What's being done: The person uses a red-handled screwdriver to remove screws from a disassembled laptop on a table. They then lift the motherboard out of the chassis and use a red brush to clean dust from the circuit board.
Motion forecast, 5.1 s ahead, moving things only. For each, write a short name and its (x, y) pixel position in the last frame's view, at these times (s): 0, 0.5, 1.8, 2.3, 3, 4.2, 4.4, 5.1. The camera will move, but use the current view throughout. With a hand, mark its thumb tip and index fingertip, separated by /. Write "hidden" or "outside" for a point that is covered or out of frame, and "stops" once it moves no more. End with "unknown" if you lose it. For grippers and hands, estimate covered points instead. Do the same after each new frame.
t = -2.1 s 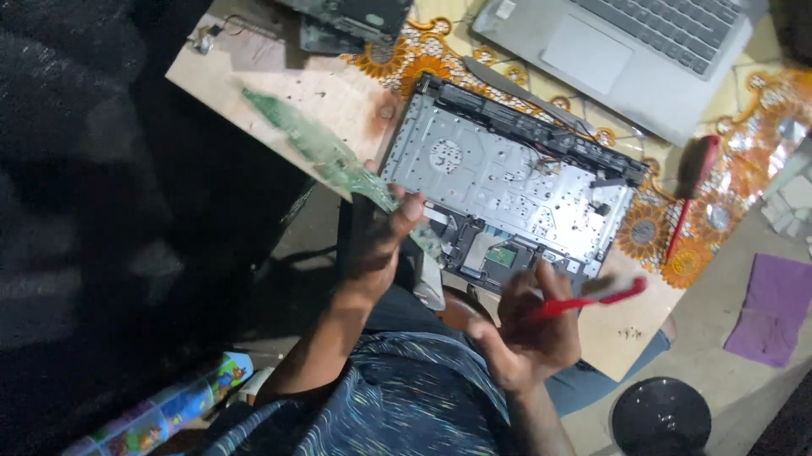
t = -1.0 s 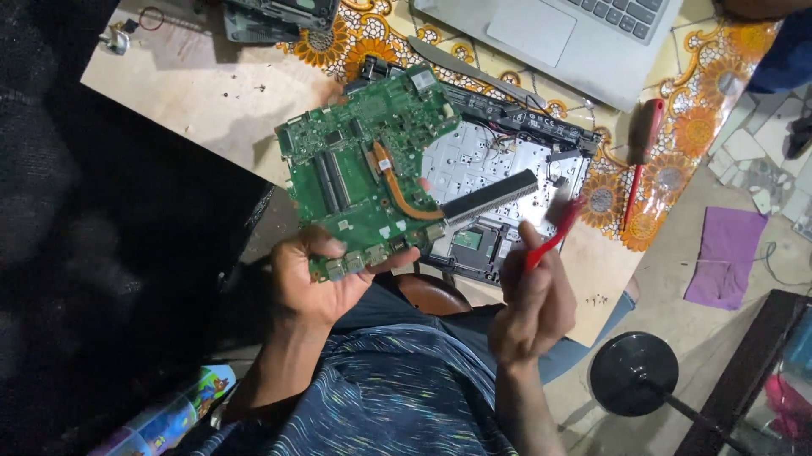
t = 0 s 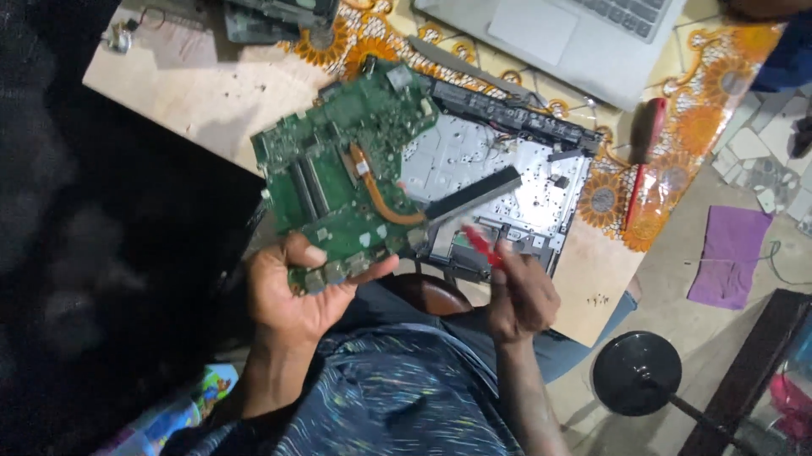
green laptop motherboard: (345, 167) (351, 190) (265, 153) (379, 244) (391, 237) (406, 204) (408, 213) (462, 246)
red toothbrush: (487, 252) (485, 279) (512, 272) (461, 251) (467, 234) (576, 227) (514, 269) (454, 240)
left hand: (318, 259)/(341, 184) (311, 274)/(341, 223) (286, 282)/(282, 209) (320, 284)/(312, 258) (338, 287)/(328, 287) (336, 286)/(325, 296) (336, 295)/(316, 306) (380, 316)/(363, 298)
right hand: (501, 270)/(503, 248) (515, 280)/(511, 268) (517, 292)/(514, 277) (487, 290)/(484, 259) (484, 271)/(483, 240) (574, 255)/(573, 252) (564, 272)/(548, 273) (491, 280)/(492, 261)

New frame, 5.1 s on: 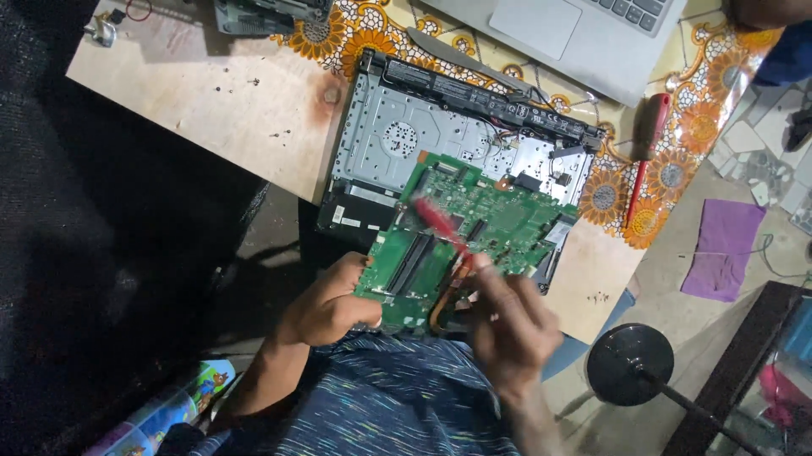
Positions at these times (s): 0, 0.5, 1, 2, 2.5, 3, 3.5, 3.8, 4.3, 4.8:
green laptop motherboard: (462, 244) (463, 243) (406, 172) (494, 222) (461, 230) (458, 239) (460, 243) (456, 242) (463, 259) (456, 242)
red toothbrush: (454, 239) (446, 254) (473, 310) (640, 259) (530, 251) (491, 253) (504, 269) (505, 275) (473, 279) (444, 282)
left hand: (379, 317)/(361, 299) (383, 319)/(364, 303) (354, 289)/(342, 278) (388, 304)/(390, 207) (386, 251)/(380, 245) (396, 267)/(390, 256) (400, 273)/(397, 297) (407, 284)/(425, 249) (392, 286)/(388, 261) (386, 276)/(380, 251)
right hand: (493, 279)/(494, 261) (489, 295)/(485, 271) (520, 321)/(504, 307) (571, 269)/(575, 266) (542, 292)/(548, 270) (489, 296)/(494, 286) (511, 302)/(510, 288) (518, 308)/(516, 296) (496, 307)/(499, 295) (486, 310)/(475, 297)

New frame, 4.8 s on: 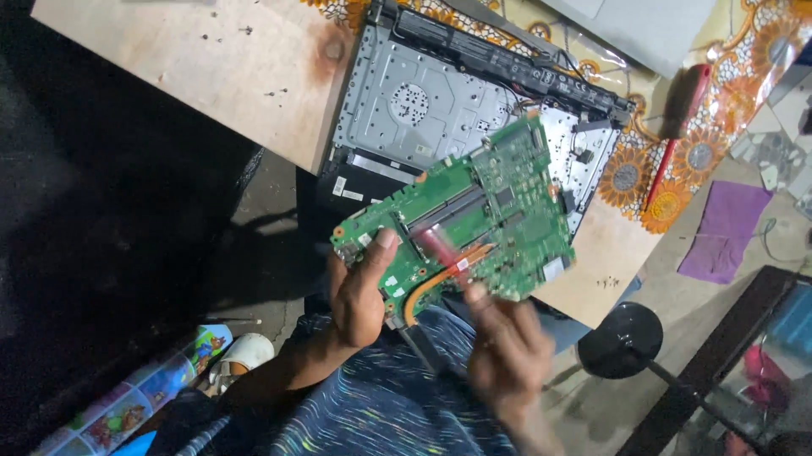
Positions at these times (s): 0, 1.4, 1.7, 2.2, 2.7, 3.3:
green laptop motherboard: (469, 224) (445, 210) (482, 249) (428, 231) (370, 179) (387, 185)
red toothbrush: (454, 266) (535, 269) (613, 274) (581, 231) (476, 312) (451, 296)
left hand: (392, 258)/(386, 231) (355, 210)/(340, 133) (383, 259)/(393, 175) (360, 208)/(358, 169) (256, 161)/(232, 129) (297, 195)/(272, 176)
right hand: (498, 297)/(488, 285) (524, 275)/(539, 254) (553, 290)/(566, 286) (580, 266)/(588, 230) (512, 319)/(498, 309) (485, 318)/(474, 304)

